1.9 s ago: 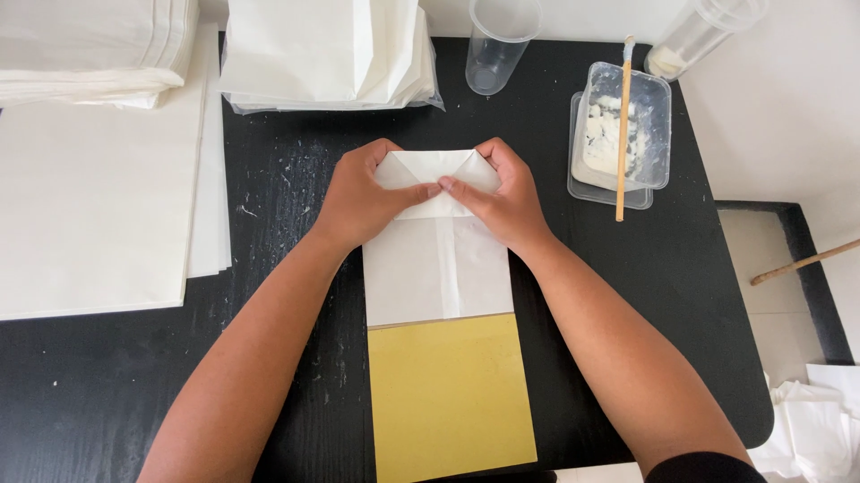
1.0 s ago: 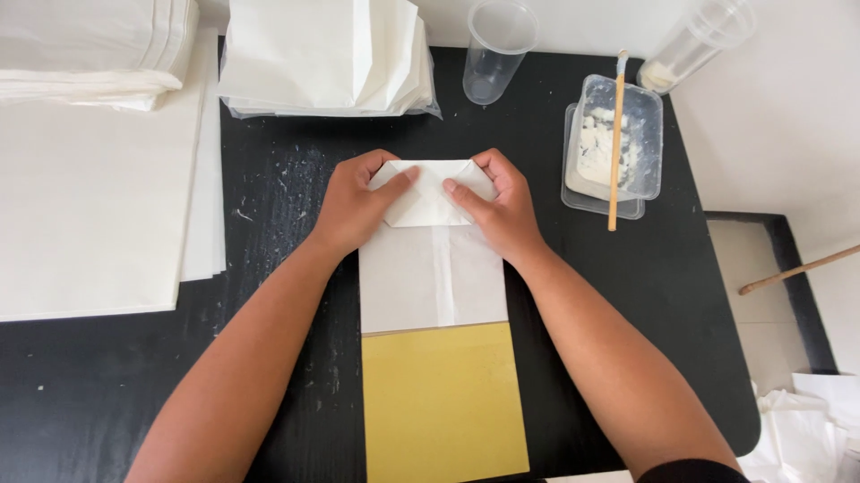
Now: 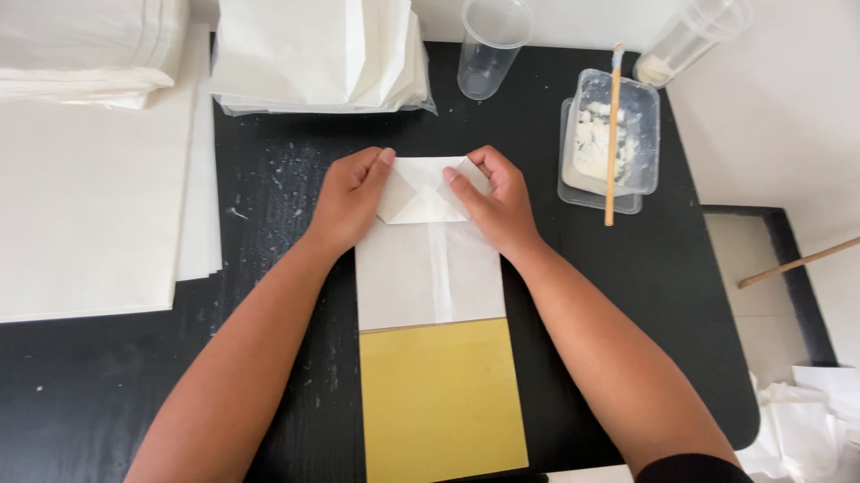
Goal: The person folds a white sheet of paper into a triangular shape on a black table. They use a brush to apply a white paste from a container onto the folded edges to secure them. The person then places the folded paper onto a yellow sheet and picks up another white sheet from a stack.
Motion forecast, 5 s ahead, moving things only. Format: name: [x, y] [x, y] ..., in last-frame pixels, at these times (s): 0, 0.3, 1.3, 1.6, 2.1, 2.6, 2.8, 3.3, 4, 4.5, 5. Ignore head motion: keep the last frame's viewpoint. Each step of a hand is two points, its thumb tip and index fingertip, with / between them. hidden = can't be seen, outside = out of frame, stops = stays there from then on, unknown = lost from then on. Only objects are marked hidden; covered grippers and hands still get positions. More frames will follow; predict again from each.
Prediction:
folded white paper bag: [429, 247] [427, 244] [427, 243] [427, 242] [423, 245] [434, 247] [445, 201] [444, 130] [451, 157] [515, 130] [634, 75]
yellow cardboard template: [438, 372] [436, 372] [435, 370] [436, 369] [434, 371] [436, 381] [402, 335] [346, 214] [338, 220] [352, 213] [373, 243]
left hand: [381, 155]/[394, 175] [422, 197]/[405, 171] [413, 189]/[405, 166] [402, 174]/[404, 150] [400, 231]/[401, 156] [417, 164]/[419, 155] [428, 176]/[421, 147] [352, 144]/[314, 126] [339, 131]/[327, 143] [330, 129]/[301, 171] [357, 170]/[315, 198]
right hand: [450, 170]/[459, 173] [437, 184]/[456, 174] [439, 184]/[455, 169] [460, 164]/[454, 165] [448, 227]/[447, 151] [447, 171]/[454, 151] [489, 126]/[499, 112] [548, 99]/[544, 116] [540, 119]/[545, 145] [599, 94]/[598, 106] [772, 47]/[774, 51]

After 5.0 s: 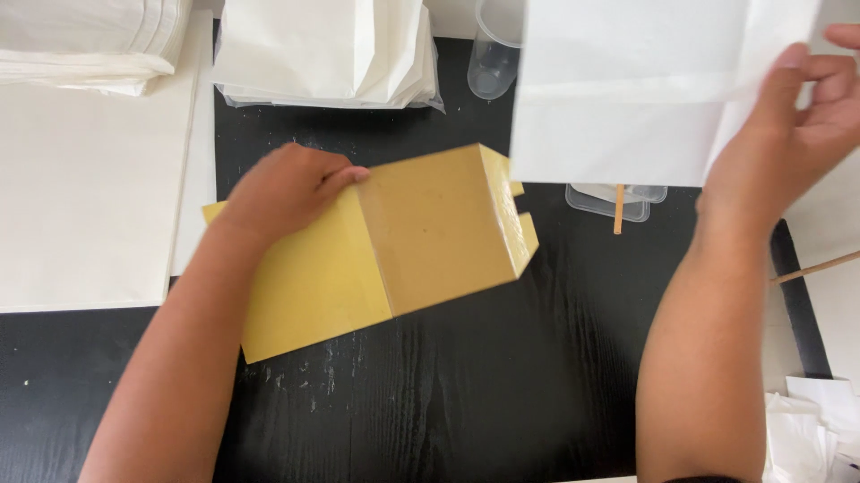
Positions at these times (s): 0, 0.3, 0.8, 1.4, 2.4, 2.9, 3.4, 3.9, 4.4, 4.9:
folded white paper bag: [652, 81] [464, 129] [370, 143] [294, 28] outside [336, 26] [343, 31] [335, 38] [339, 44] [336, 53]
yellow cardboard template: [376, 246] [385, 261] stops
left hand: [362, 170]/[318, 198] [343, 113]/[339, 52] [333, 136]/[403, 113] [368, 96]/[338, 21] [375, 57]/[394, 14] [418, 69]/[400, 14] [441, 112]/[414, 54] [426, 42]/[417, 19] [432, 53]/[423, 19] [327, 170]/[319, 134]
right hand: [798, 56]/[800, 60] [567, 112]/[559, 86] [478, 164]/[480, 107] [404, 213]/[396, 194] [403, 218]/[393, 200] [403, 216]/[393, 186] [403, 216]/[393, 185] [402, 216]/[394, 189] [401, 217]/[390, 197] [400, 229]/[390, 208]

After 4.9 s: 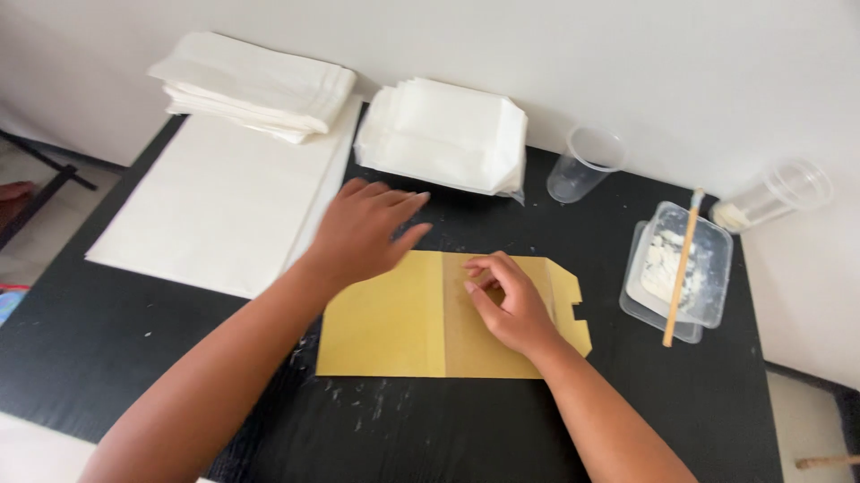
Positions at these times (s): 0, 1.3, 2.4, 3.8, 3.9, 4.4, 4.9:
white paper sheet: [226, 199] [203, 196] [197, 185] [177, 197] [193, 192] [345, 232] [467, 313]
left hand: [423, 227]/[424, 199] [239, 260]/[228, 214] [232, 239]/[222, 227] [135, 266]/[125, 288] [112, 272]/[86, 296] [170, 345]/[127, 340] [393, 199]/[325, 215]
right hand: [466, 290]/[463, 270] [464, 295]/[458, 285] [304, 226]/[281, 202] [221, 109]/[235, 95] [178, 104]/[176, 121] [379, 285]/[387, 277] [599, 248]/[605, 241]

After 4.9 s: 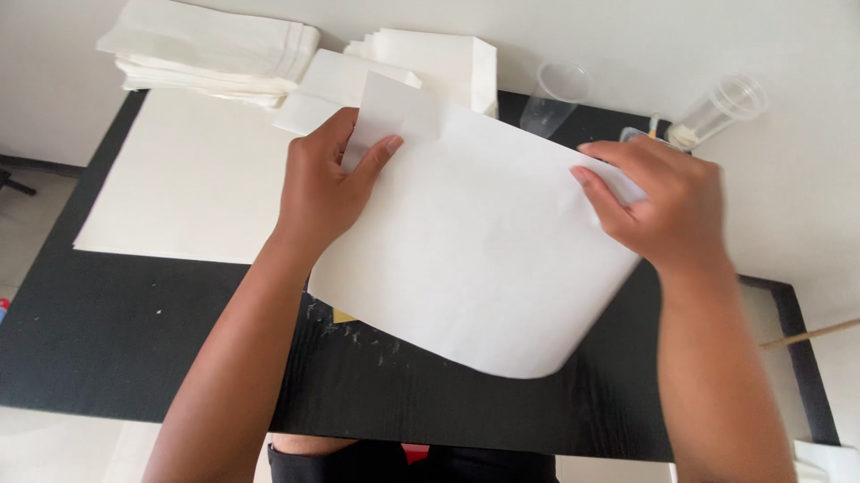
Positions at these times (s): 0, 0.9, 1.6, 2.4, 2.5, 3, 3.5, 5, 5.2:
folded white paper bag: [336, 91] [350, 99] [410, 56] [421, 74] [421, 75] [422, 80] [423, 82] [428, 73] [436, 81]
white paper sheet: [470, 241] [456, 263] [454, 266] [471, 272] [471, 271] [472, 268] [469, 267] [469, 272] [466, 274]
left hand: [392, 139]/[331, 161] [352, 166]/[351, 135] [398, 82]/[435, 59] [469, 105]/[480, 56] [474, 100]/[472, 50] [495, 101]/[489, 62] [521, 102]/[499, 65] [495, 59]/[493, 46] [485, 122]/[482, 121]
right hand: [584, 161]/[588, 153] [473, 256]/[469, 221] stops

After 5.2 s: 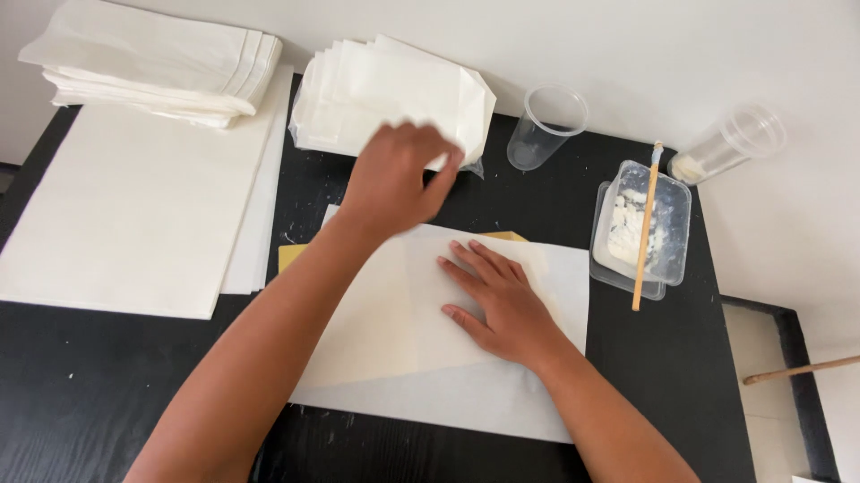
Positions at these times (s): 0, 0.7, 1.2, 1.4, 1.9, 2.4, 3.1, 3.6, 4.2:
yellow cardboard template: [292, 255] [292, 255] [292, 255] [292, 255] [292, 255] [292, 255] [292, 255] [292, 255] [515, 229]
white paper sheet: [438, 329] [449, 319] [450, 325] [446, 324] [522, 280] [513, 273] [477, 286] [444, 332] [440, 329]
left hand: [459, 161]/[458, 159] [433, 268]/[426, 231] [418, 242]/[418, 223] [429, 228]/[429, 222] [397, 200]/[411, 193] [396, 185]/[399, 171] [384, 188]/[395, 164] [379, 194]/[390, 159] [475, 317]/[483, 253]
right hand: [448, 309]/[440, 263] [511, 265]/[531, 231] [536, 246]/[546, 235] [534, 261]/[535, 262] [623, 226]/[625, 230] [617, 219]/[623, 223] [592, 221]/[633, 267] [554, 253]/[556, 241] [550, 236]/[551, 226]

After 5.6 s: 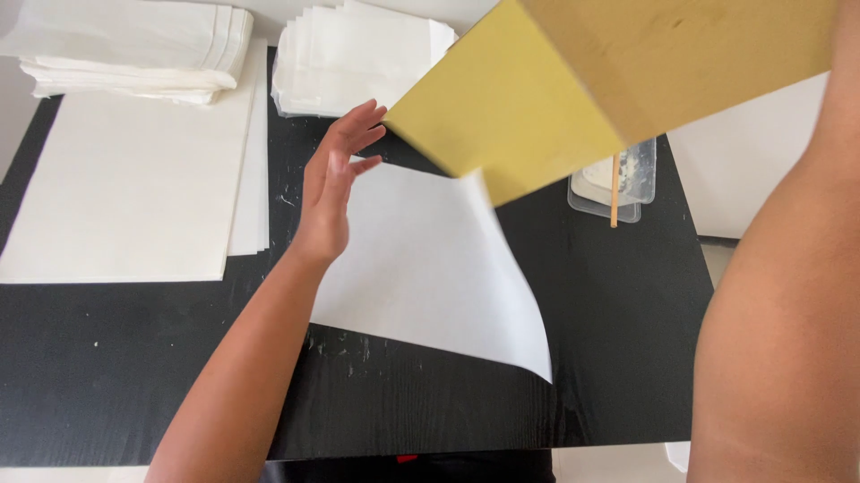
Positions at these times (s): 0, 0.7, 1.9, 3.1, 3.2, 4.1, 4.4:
yellow cardboard template: [585, 81] [431, 66] [389, 154] [389, 171] [392, 171] [402, 162] [407, 162]
white paper sheet: [423, 262] [423, 262] [400, 324] [449, 302] [444, 308] [480, 242] [467, 273]
left hand: [331, 156]/[371, 104] [351, 144]/[360, 155] [326, 208]/[342, 206] [335, 213]/[351, 208] stops
right hand: [661, 20]/[641, 18] [504, 51]/[507, 17] [437, 441]/[437, 333] [561, 306]/[593, 278] [550, 316]/[578, 280] [558, 212]/[583, 171] [490, 259]/[485, 217]

